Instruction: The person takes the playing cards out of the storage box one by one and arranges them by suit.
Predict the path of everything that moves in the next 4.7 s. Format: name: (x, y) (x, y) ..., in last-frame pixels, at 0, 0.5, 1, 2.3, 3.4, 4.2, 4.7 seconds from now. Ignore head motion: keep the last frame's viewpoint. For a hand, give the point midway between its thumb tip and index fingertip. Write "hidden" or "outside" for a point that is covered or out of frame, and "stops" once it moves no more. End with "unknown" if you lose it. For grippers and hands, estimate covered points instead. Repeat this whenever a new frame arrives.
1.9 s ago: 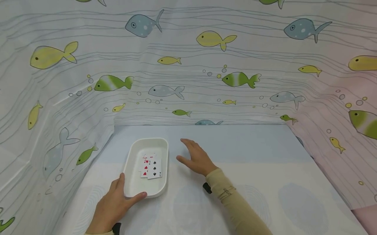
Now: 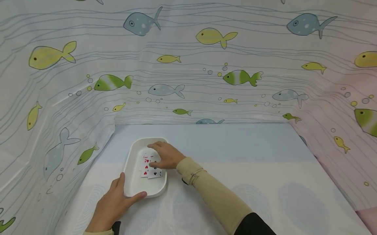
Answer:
three of spades playing card: (155, 168) (154, 168) (155, 168) (155, 166) (150, 158) (165, 152) (178, 157)
right hand: (144, 156) (146, 165) (146, 169) (148, 167) (142, 158) (158, 153) (171, 157)

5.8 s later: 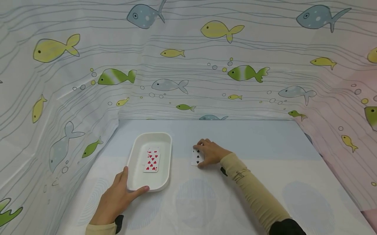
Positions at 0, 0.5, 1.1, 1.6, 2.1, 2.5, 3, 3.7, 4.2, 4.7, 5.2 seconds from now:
right hand: (191, 157) (191, 157) (188, 152) (178, 142) (168, 140) (164, 142) (156, 142) (146, 141) (141, 149) (141, 160) (145, 163)

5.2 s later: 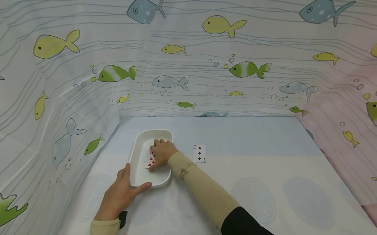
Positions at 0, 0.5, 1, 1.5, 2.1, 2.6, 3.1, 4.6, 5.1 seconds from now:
ten of hearts playing card: (154, 159) (153, 158) (152, 157) (150, 154) (148, 152) (147, 154) (151, 152) (196, 151) (209, 150)
right hand: (146, 160) (146, 158) (144, 157) (142, 155) (140, 152) (139, 153) (144, 152) (187, 151) (200, 150)

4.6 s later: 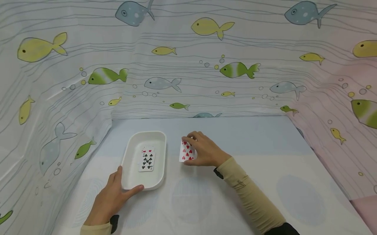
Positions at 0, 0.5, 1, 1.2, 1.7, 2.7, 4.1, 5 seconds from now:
ten of hearts playing card: (187, 151) (200, 150) (211, 151) (210, 153) stops
right hand: (179, 151) (193, 151) (204, 152) (203, 153) (202, 155) (202, 153) (194, 131) (169, 132)

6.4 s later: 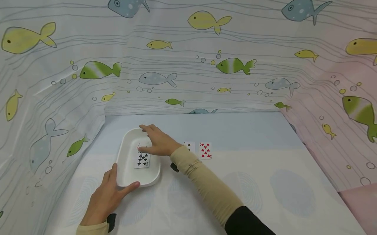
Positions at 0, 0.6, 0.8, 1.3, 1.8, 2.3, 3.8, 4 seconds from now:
right hand: (134, 138) (132, 150) (134, 151) (138, 159) (140, 160) (140, 161) (134, 157) (134, 156)

